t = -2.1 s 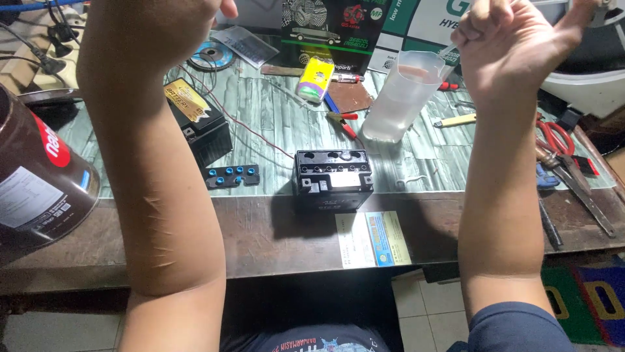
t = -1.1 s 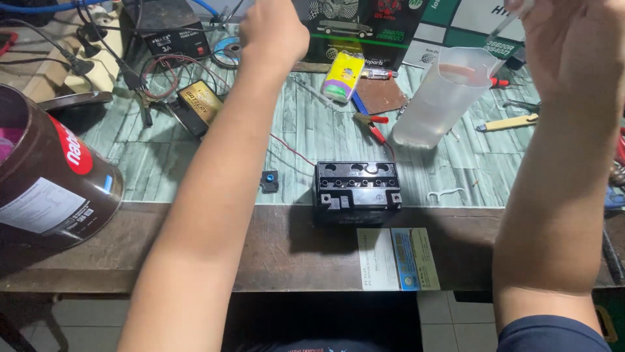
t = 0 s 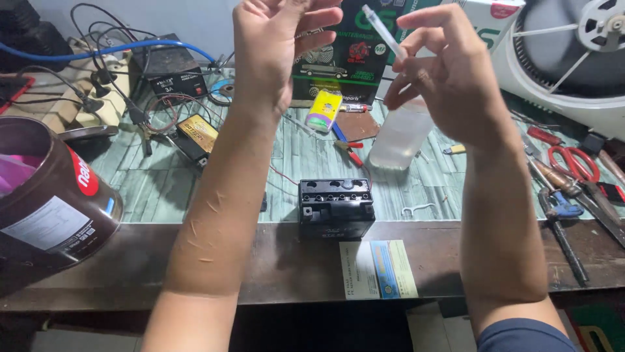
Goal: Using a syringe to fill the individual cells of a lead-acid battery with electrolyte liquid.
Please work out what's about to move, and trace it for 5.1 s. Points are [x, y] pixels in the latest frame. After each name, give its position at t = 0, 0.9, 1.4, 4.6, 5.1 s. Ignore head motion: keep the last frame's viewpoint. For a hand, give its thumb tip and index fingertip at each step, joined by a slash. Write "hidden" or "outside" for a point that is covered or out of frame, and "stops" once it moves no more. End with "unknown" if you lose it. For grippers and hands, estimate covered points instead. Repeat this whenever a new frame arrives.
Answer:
small clear plastic syringe: [391, 41] [412, 36] [411, 39] [394, 148] [417, 147]
left hand: outside outside outside/[398, 1] outside unknown
right hand: [405, 69]/[403, 37] [424, 52]/[418, 54] [417, 54]/[418, 57] [396, 150]/[397, 148] [435, 140]/[421, 144]

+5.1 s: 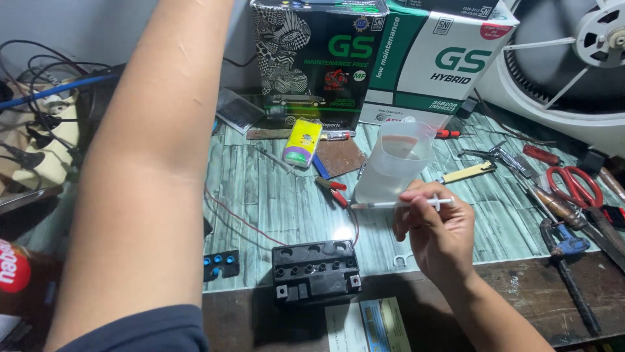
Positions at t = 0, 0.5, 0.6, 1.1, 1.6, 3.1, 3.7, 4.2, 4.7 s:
small clear plastic syringe: [398, 204] [395, 242] [389, 251] [383, 253] [374, 241] [361, 239] [355, 237] stops
right hand: [418, 198]/[404, 201] [416, 235]/[398, 231] [409, 245]/[392, 235] [399, 253]/[386, 243] [376, 244]/[363, 248] [394, 228]/[373, 221] [349, 237]/[405, 234] [355, 236]/[389, 243] [360, 231]/[386, 246]

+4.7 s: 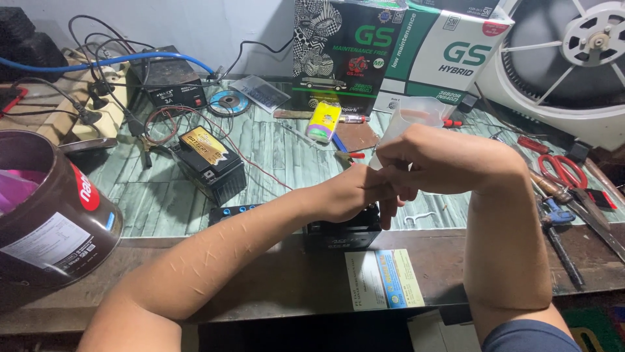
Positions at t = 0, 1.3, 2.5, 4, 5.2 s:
left hand: [397, 186]/[406, 202] [399, 182]/[384, 223] [398, 182]/[387, 217] [397, 177]/[397, 195] [397, 177]/[388, 198]
right hand: [389, 172]/[410, 184] [385, 162]/[420, 163] [385, 152]/[423, 152] [388, 156]/[419, 164] [383, 150]/[419, 156]

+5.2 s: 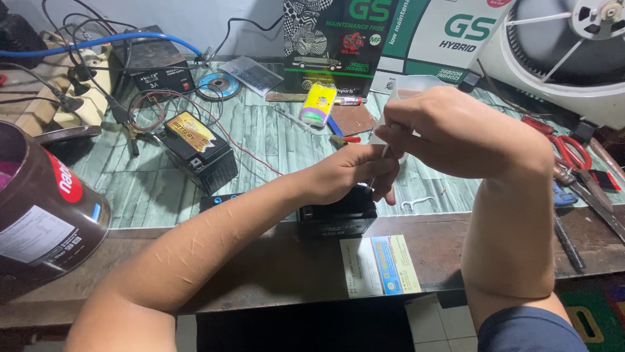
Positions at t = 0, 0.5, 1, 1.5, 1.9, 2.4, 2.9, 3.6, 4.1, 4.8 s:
small clear plastic syringe: [382, 158] [383, 156] [383, 153] [381, 156] [382, 148] [462, 63] [461, 53] [440, 64] [440, 75] [435, 97]
left hand: [393, 162]/[384, 184] [390, 162]/[381, 184] [391, 164]/[386, 182] [362, 123]/[393, 123] [334, 112]/[356, 116] [330, 107]/[349, 112] [333, 108]/[352, 114] [334, 110]/[351, 115] [382, 132]/[378, 120] [441, 96]/[424, 89]
right hand: [378, 133]/[416, 139] [382, 126]/[411, 139] [385, 120]/[414, 131] [381, 128]/[402, 125] [375, 162]/[371, 162] outside/[516, 50] [531, 8]/[477, 60] [455, 31]/[458, 26] [435, 46]/[427, 47] [428, 90]/[441, 86]

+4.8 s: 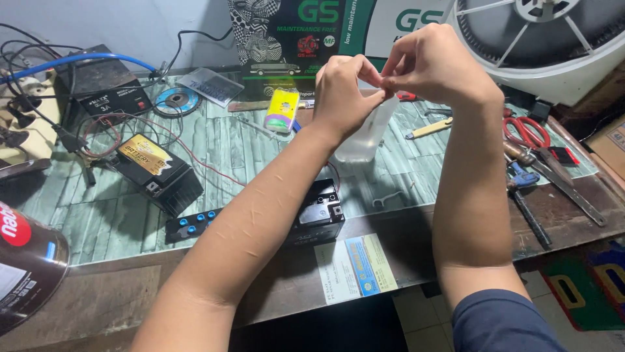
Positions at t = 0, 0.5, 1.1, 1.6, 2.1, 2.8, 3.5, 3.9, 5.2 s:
small clear plastic syringe: [387, 93] [371, 86] [374, 82] [379, 76] [380, 72] [375, 73] [407, 48] [386, 104] [339, 162]
left hand: [393, 92]/[376, 86] [379, 87]/[367, 88] [384, 83]/[370, 86] [381, 89]/[372, 87] [382, 88]/[372, 87] [381, 80]/[370, 68] [291, 35]/[294, 40] [261, 164]/[269, 162] [270, 172]/[285, 174]
right hand: [378, 87]/[390, 82] [386, 75]/[377, 81] [382, 71]/[381, 73] [388, 68]/[388, 47] [393, 53]/[400, 38] [367, 49]/[387, 50] outside/[436, 23] [426, 22]/[403, 54] [371, 115]/[332, 161]

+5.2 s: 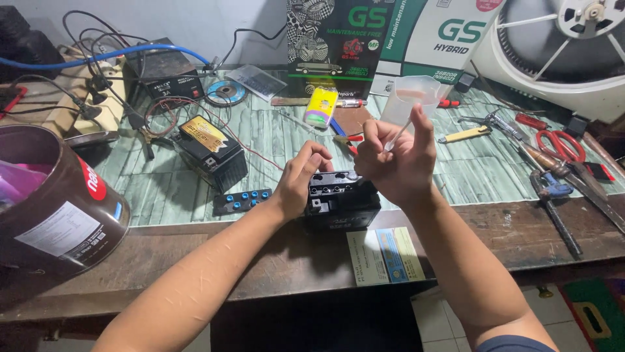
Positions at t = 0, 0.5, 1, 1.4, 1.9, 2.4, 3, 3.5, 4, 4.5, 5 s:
small clear plastic syringe: [387, 149] [386, 153] [382, 155] [380, 153] [495, 85] [453, 88] [430, 97] [430, 95] [421, 97] [430, 87] [431, 85]
left hand: [319, 155]/[330, 161] [319, 156]/[331, 162] [319, 155]/[331, 161] [319, 155]/[330, 160] [347, 137]/[347, 121] [461, 83]/[455, 72] [428, 78]/[423, 83] [433, 81]/[426, 83] [434, 61]/[424, 60] [437, 68]/[440, 57] [425, 90]/[418, 90]
right hand: [422, 108]/[380, 148] [413, 112]/[388, 136] [401, 122]/[389, 122] [393, 128]/[387, 116] [513, 72]/[525, 35] [460, 85]/[443, 100] [429, 88]/[425, 96] [429, 86]/[422, 98] [416, 96]/[417, 106] [423, 90]/[424, 89] [431, 65]/[430, 60]

